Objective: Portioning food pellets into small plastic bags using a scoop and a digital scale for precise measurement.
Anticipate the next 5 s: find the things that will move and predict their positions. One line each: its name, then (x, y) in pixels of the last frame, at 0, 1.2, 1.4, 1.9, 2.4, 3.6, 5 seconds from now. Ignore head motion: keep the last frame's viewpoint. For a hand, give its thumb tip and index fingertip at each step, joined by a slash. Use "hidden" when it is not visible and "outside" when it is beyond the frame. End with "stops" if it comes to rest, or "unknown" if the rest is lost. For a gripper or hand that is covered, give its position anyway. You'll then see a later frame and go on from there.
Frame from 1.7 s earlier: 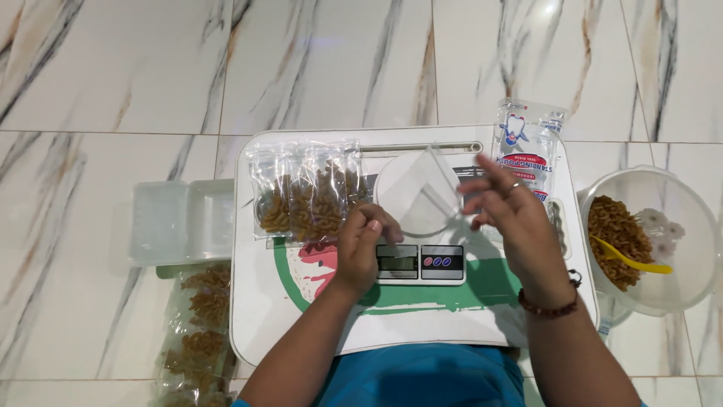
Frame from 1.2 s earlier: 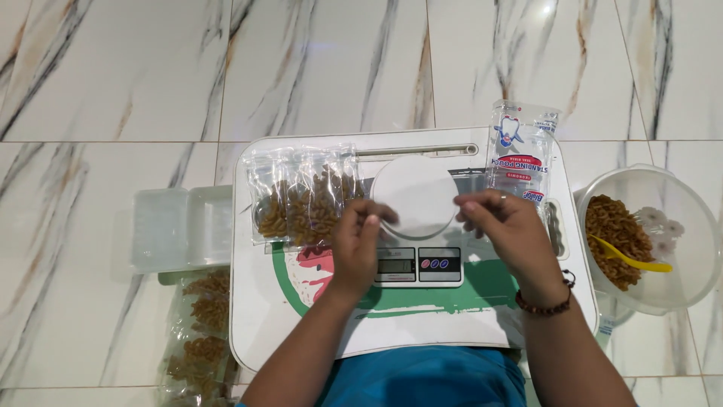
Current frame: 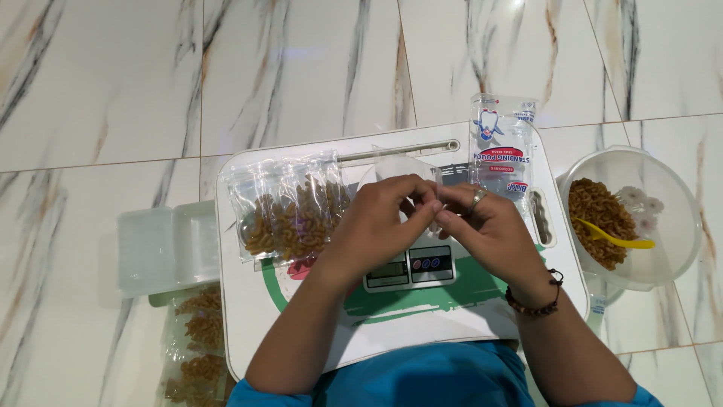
small clear plastic pouch: (407, 181) (448, 203) (450, 200) (455, 207) (459, 199) (417, 196) (430, 198)
yellow plastic scoop: (610, 237) (610, 237) (610, 237) (610, 237) (610, 237) (590, 215) (618, 181)
left hand: (436, 209)/(431, 210) (441, 226)/(455, 158) (448, 225)/(457, 151) (450, 226)/(473, 164) (451, 210)/(466, 163) (435, 234)/(398, 152) (460, 227)/(439, 161)
right hand: (438, 216)/(430, 193) (459, 206)/(461, 200) (464, 203)/(465, 201) (463, 209)/(454, 213) (439, 220)/(441, 184) (607, 223)/(611, 241) (669, 198)/(664, 198)

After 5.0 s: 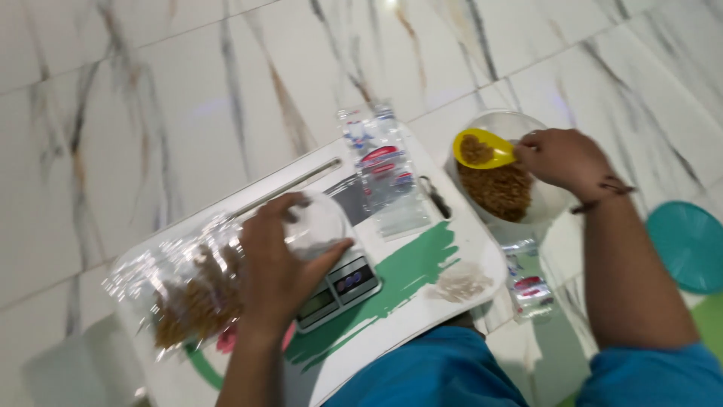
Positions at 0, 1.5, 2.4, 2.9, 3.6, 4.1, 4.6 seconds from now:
small clear plastic pouch: (311, 232) (290, 242) (304, 236) (330, 227) (308, 249) (302, 244) (341, 234)
yellow plastic scoop: (488, 149) (498, 167) (494, 156) (420, 169) (470, 126) (500, 188) (506, 201)
left hand: (350, 247)/(304, 196) (336, 255)/(287, 206) (350, 249)/(303, 203) (362, 238)/(319, 199) (322, 232)/(290, 195) (333, 244)/(285, 198) (367, 248)/(319, 195)
right hand: (523, 153)/(524, 153) (521, 168)/(531, 176) (521, 166)/(524, 176) (462, 163)/(465, 160) (511, 138)/(514, 134) (513, 207)/(519, 206) (348, 263)/(338, 223)

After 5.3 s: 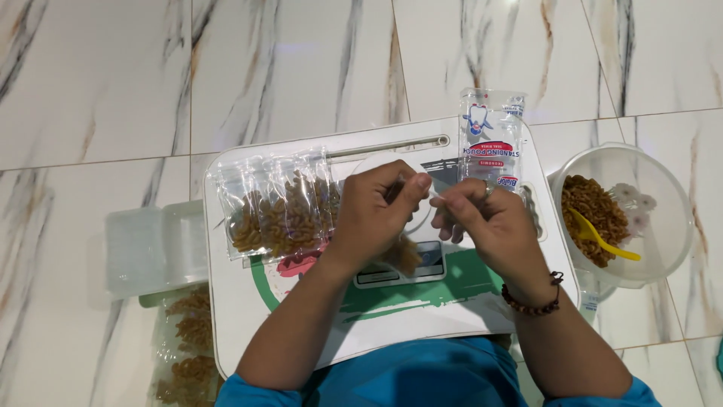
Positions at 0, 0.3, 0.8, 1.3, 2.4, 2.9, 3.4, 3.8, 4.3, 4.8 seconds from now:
small clear plastic pouch: (409, 232) (407, 201) (392, 192) (392, 192) (430, 213) (430, 219) (413, 216) (410, 222) (386, 211) (368, 206)
yellow plastic scoop: (596, 239) (596, 239) (596, 239) (596, 239) (596, 239) (596, 239) (596, 239) (596, 239) (583, 215) (567, 195)
left hand: (424, 175)/(423, 201) (377, 151)/(378, 124) (213, 128)/(246, 118) (70, 175)/(110, 157) (450, 252)/(444, 143) (463, 234)/(470, 165) (448, 251)/(459, 218) (471, 261)/(450, 233) (459, 250)/(425, 164) (443, 240)/(408, 155)
right hand: (451, 197)/(438, 207) (462, 177)/(455, 164) (454, 176)/(470, 166) (511, 185)/(521, 173) (456, 217)/(456, 218) (492, 226)/(478, 219) (469, 227)/(472, 213) (502, 215)/(501, 216) (579, 230)/(596, 237) (586, 210)/(583, 210)

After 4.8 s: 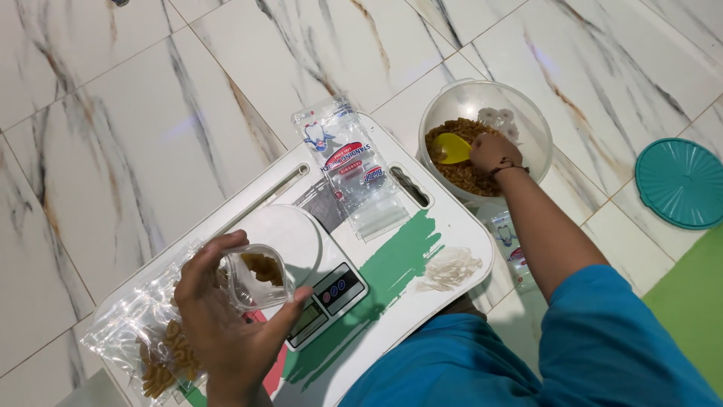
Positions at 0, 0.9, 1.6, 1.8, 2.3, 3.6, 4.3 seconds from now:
small clear plastic pouch: (259, 277) (315, 244) (311, 241) (291, 265) (272, 274) (320, 294) (285, 253)
yellow plastic scoop: (454, 148) (413, 143) (339, 206) (383, 172) (481, 157) (472, 190) (472, 190)
left hand: (310, 291)/(217, 246) (337, 261)/(295, 219) (331, 260)/(273, 222) (299, 273)/(227, 222) (309, 309)/(235, 232) (243, 259)/(253, 222) (112, 295)/(135, 267)
right hand: (476, 152)/(475, 153) (459, 142)/(457, 136) (386, 192)/(388, 183) (430, 168)/(453, 176) (494, 154)/(507, 158) (306, 235)/(302, 233) (328, 226)/(352, 224)

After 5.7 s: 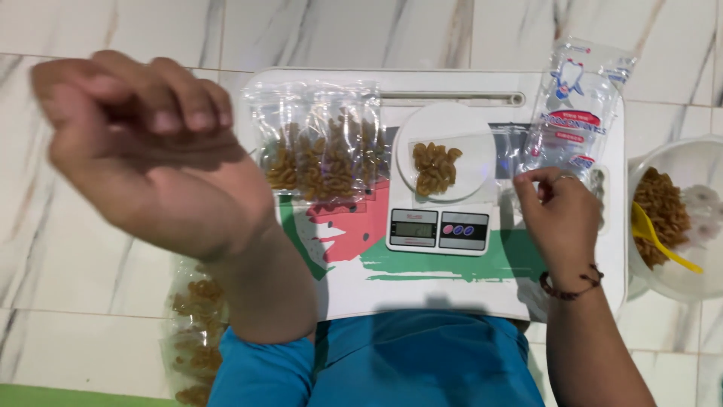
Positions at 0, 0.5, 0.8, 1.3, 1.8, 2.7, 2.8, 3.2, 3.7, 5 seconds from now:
small clear plastic pouch: (446, 165) (539, 161) (429, 158) hidden hidden hidden hidden hidden hidden hidden
stack of filled clear pouches: (319, 145) (319, 145) (319, 145) (327, 147) (317, 142) (306, 159) (304, 158) (323, 161) (247, 178) (200, 243)
left hand: (83, 99)/(119, 107) (513, 184)/(498, 169) (419, 103)/(423, 117) (335, 141)/(303, 102) (318, 135)/(268, 107) (311, 153)/(247, 119) (315, 156)/(249, 121) (313, 166)/(241, 145) (235, 202)/(199, 164) (182, 241)/(166, 265)
right hand: (522, 181)/(527, 187) (587, 184)/(593, 177) (429, 174)/(431, 140) (353, 146)/(377, 104) (340, 138)/(356, 119) (335, 157)/(345, 146) (328, 161)/(346, 151) (327, 163)/(370, 114) (264, 171)/(268, 114) (196, 245)/(190, 200)

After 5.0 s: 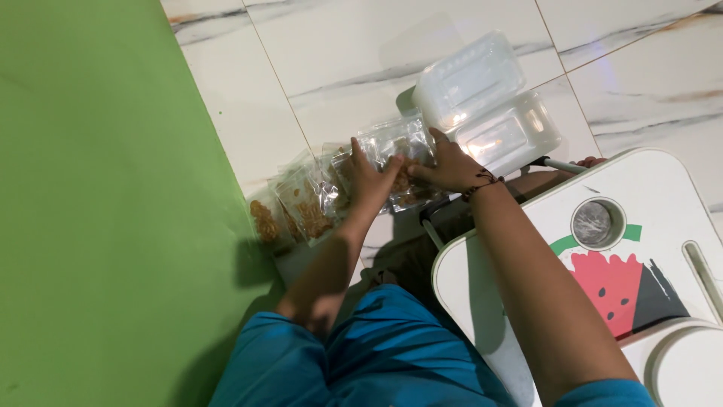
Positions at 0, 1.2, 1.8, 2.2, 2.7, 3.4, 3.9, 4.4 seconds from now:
stack of filled clear pouches: (398, 164) (398, 154) (396, 153) (402, 159) (396, 159) (397, 166) (410, 185) (410, 185)
left hand: (403, 154)/(353, 140) (403, 188)/(370, 152) (412, 179)/(376, 131) (419, 127)/(403, 108) (379, 112)/(370, 95) (353, 136)/(344, 127) (407, 128)/(411, 124) (665, 287)/(654, 276)
right hand: (406, 169)/(431, 132) (432, 152)/(443, 144) (416, 174)/(438, 140) (443, 194)/(451, 138) (448, 180)/(444, 179) (442, 180)/(454, 175) (555, 283)/(558, 238) outside

